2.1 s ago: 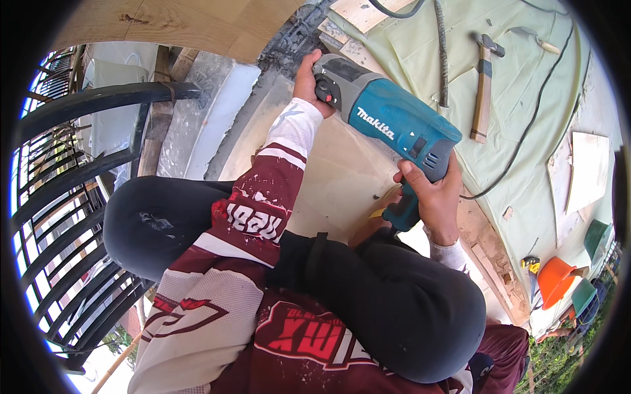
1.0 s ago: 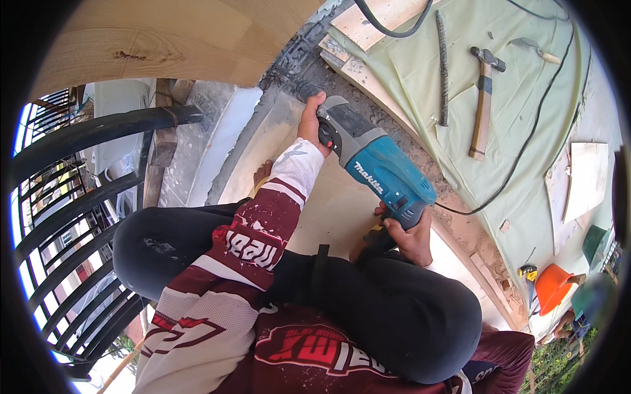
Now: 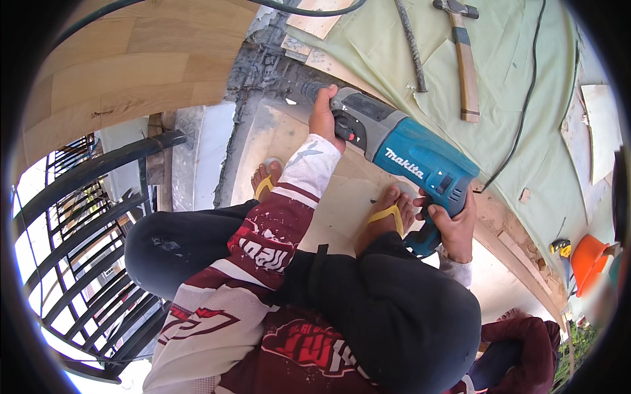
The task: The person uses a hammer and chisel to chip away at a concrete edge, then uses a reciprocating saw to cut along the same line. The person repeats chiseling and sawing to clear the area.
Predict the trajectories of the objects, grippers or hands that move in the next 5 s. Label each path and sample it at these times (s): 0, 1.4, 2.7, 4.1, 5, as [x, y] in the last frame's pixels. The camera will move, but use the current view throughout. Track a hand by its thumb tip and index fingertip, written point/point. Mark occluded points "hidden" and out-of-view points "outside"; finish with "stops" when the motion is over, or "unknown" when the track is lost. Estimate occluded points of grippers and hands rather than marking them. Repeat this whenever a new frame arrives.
teal Makita rotary hammer drill: [389, 141] [528, 191] [547, 152] stops
wooden-handled ball-peen hammer: [464, 51] [464, 51] [462, 50] [427, 158] [388, 124]
steel rebar chisel: [410, 41] [410, 41] [408, 35] [319, 126] [299, 66]
left hand: [333, 86]/[343, 91] [540, 143]/[514, 129] [426, 45]/[403, 27] [292, 99]/[304, 97] [283, 67]/[279, 63]
right hand: [435, 206]/[445, 177] [515, 236]/[512, 231] [452, 92]/[477, 74] [412, 163]/[418, 158] [372, 135]/[373, 138]

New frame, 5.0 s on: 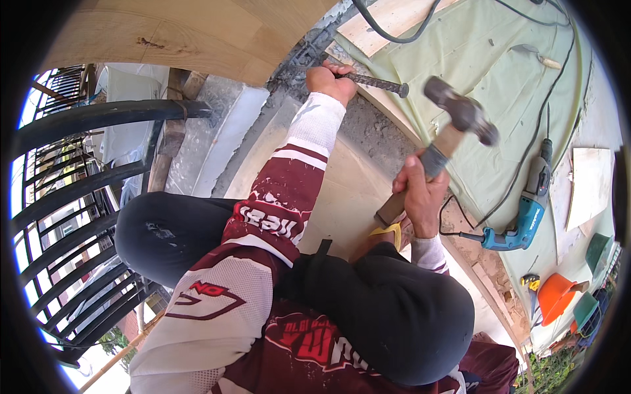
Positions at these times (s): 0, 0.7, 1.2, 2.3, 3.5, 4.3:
wooden-handled ball-peen hammer: [436, 156] [468, 184] [440, 176] [461, 188] [540, 241] [416, 176]
steel rebar chisel: [345, 76] [339, 78] [334, 78] [334, 80] [335, 86] [329, 95]
left hand: [324, 72]/[322, 66] [321, 71]/[320, 67] [316, 69]/[315, 64] [317, 65]/[327, 69] [320, 66]/[328, 76] [323, 76]/[330, 85]
right hand: [412, 160]/[408, 163] [451, 187]/[442, 187] [426, 176]/[421, 185] [438, 188]/[439, 190] [547, 219]/[539, 225] [406, 173]/[414, 175]

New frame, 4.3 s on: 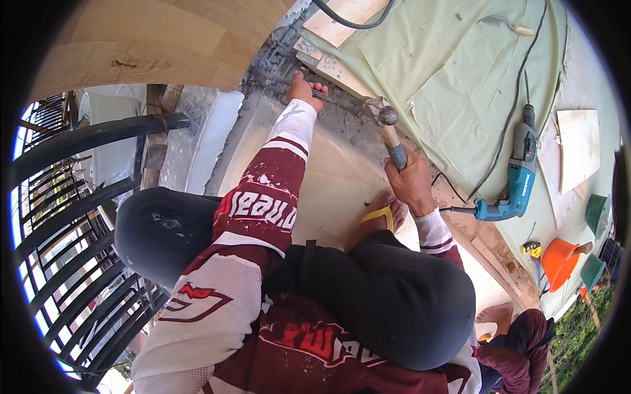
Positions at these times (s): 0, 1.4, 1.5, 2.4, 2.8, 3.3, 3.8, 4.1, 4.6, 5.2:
wooden-handled ball-peen hammer: [397, 156] [453, 105] stops
steel rebar chisel: [304, 90] [299, 93] [299, 94] [297, 113] [297, 112] [295, 114] [292, 112] [297, 108] [301, 99] [342, 112]
left hand: [295, 72]/[304, 80] [302, 78]/[308, 89] [301, 78]/[308, 88] [301, 101]/[304, 108] [299, 97]/[306, 102] [298, 98]/[304, 105] [296, 100]/[303, 103] [297, 95]/[301, 99] [301, 84]/[302, 93] [343, 92]/[345, 105]
right hand: [386, 154]/[395, 156] [332, 114]/[333, 104] [330, 109]/[334, 113] [325, 129]/[329, 131] [326, 127]/[330, 128] [323, 128]/[327, 130] [322, 126]/[326, 125] [321, 124]/[327, 124] [334, 121]/[336, 125] [366, 156]/[373, 132]

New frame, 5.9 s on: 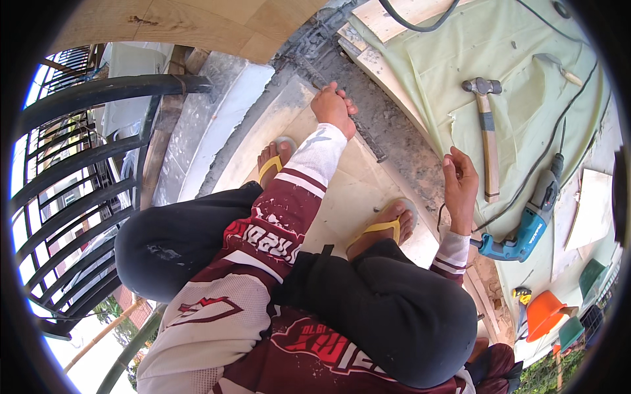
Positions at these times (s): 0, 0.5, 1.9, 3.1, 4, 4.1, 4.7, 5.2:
steel rebar chisel: [340, 116] [337, 101] [348, 110] [355, 115] [344, 104] [339, 105] [335, 76] [337, 80]
left hand: [329, 87]/[334, 84] [328, 78]/[331, 75] [341, 91]/[346, 88] [345, 102]/[350, 100] [334, 91]/[340, 92] [333, 94]/[338, 94] [333, 70]/[336, 68] [330, 68]/[334, 70]
right hand: [448, 160]/[452, 149] [454, 160]/[458, 149] [444, 142]/[464, 128] [383, 140]/[378, 125] [368, 128]/[370, 129] [365, 127]/[368, 130] [358, 98]/[364, 101] [353, 100]/[359, 104]

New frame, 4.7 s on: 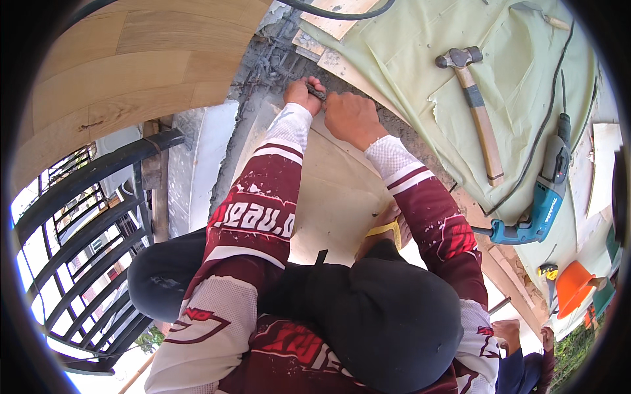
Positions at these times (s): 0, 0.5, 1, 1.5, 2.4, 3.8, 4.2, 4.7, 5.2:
steel rebar chisel: [304, 87] [307, 90] [308, 85] [309, 93] [301, 87] [324, 106] [326, 108] [339, 112] [342, 112]
left hand: [304, 79]/[306, 76] [300, 79]/[305, 79] [300, 72]/[303, 73] [300, 77]/[302, 77] [299, 77]/[299, 75] [320, 89]/[321, 90] [325, 93]/[311, 96] [373, 130]/[364, 117] [379, 130]/[375, 122]
right hand: [329, 105]/[337, 106] [324, 110]/[332, 111] [321, 107]/[330, 108] [328, 118]/[331, 112] [321, 106]/[325, 105] [340, 116]/[344, 118] [337, 114]/[342, 115] [352, 131]/[357, 129] [352, 113]/[358, 117]

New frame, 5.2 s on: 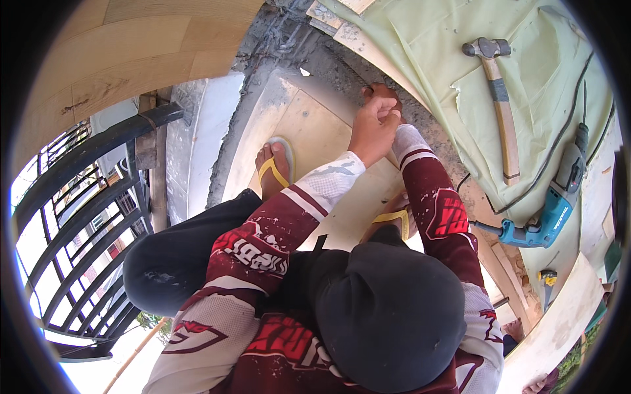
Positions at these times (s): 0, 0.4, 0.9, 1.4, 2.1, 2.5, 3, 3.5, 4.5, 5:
wooden-handled ball-peen hammer: [501, 102] [501, 102] [501, 102] [501, 102] [501, 102] [501, 102] [501, 102] [499, 103] [504, 123] [521, 143]
steel rebar chisel: [355, 91] [349, 85] [349, 80] [354, 89] [365, 104] [374, 126] [340, 81] [341, 80] [326, 43] [330, 43]
left hand: [396, 113]/[392, 103] [396, 107]/[395, 98] [380, 107]/[383, 98] [389, 117]/[391, 110] [364, 108]/[372, 94] [371, 129]/[367, 123] [357, 78]/[342, 82] [357, 74]/[344, 78] [336, 43]/[329, 45] [337, 45]/[330, 47]
right hand: [366, 92]/[371, 96] [360, 95]/[361, 94] [351, 105]/[357, 100] [362, 101]/[369, 103] [372, 114]/[378, 118] [379, 136]/[396, 119] [479, 93]/[506, 83] [485, 93]/[505, 83] [495, 109]/[505, 76] [592, 154]/[590, 107]

